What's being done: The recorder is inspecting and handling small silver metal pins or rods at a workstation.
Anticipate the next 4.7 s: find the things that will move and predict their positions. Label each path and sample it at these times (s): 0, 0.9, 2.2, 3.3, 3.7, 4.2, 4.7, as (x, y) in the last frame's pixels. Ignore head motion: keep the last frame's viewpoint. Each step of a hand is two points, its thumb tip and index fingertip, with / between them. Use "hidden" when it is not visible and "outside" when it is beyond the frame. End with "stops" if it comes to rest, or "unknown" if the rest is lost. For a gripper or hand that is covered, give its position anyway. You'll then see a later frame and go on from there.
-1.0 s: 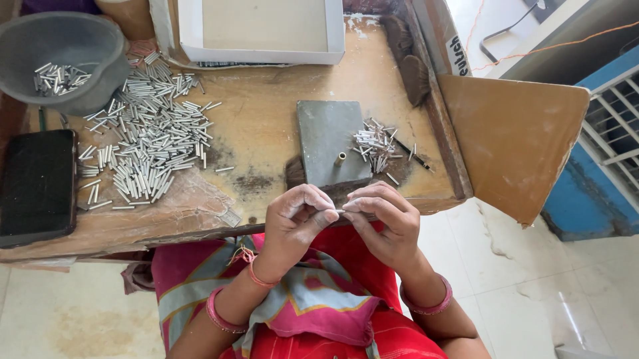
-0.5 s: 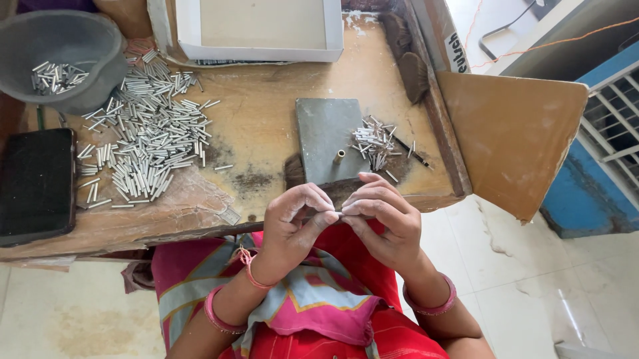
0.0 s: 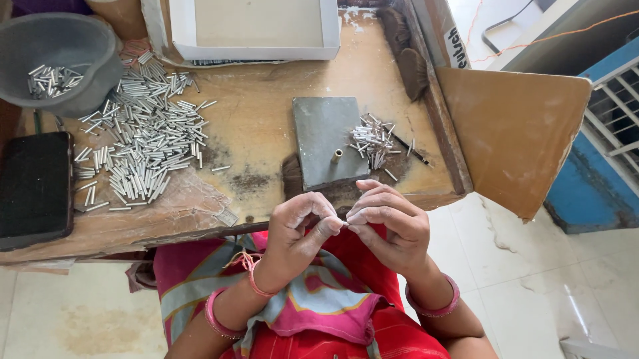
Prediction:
left hand: (337, 220)/(331, 224) (322, 196)/(315, 195) (288, 187)/(290, 176) (311, 204)/(310, 207) (223, 171)/(222, 163) (317, 196)/(320, 190) (326, 216)/(330, 203)
right hand: (351, 222)/(356, 217) (334, 194)/(336, 185) (301, 186)/(299, 178) (323, 210)/(328, 203) (323, 207)/(325, 200) (337, 195)/(332, 197) (347, 201)/(339, 198)

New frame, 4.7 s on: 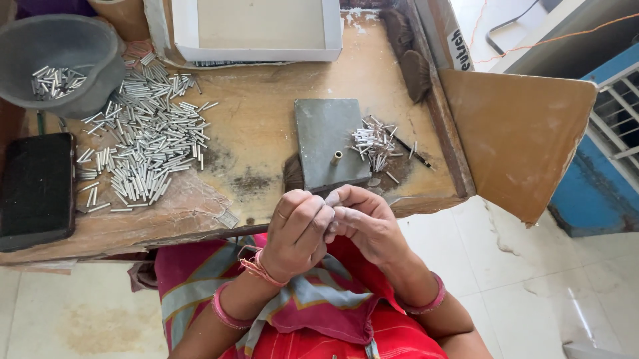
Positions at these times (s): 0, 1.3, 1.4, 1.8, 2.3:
left hand: (325, 219)/(330, 206) (331, 219)/(320, 218) stops
right hand: (347, 204)/(339, 201) (346, 217)/(339, 209) stops

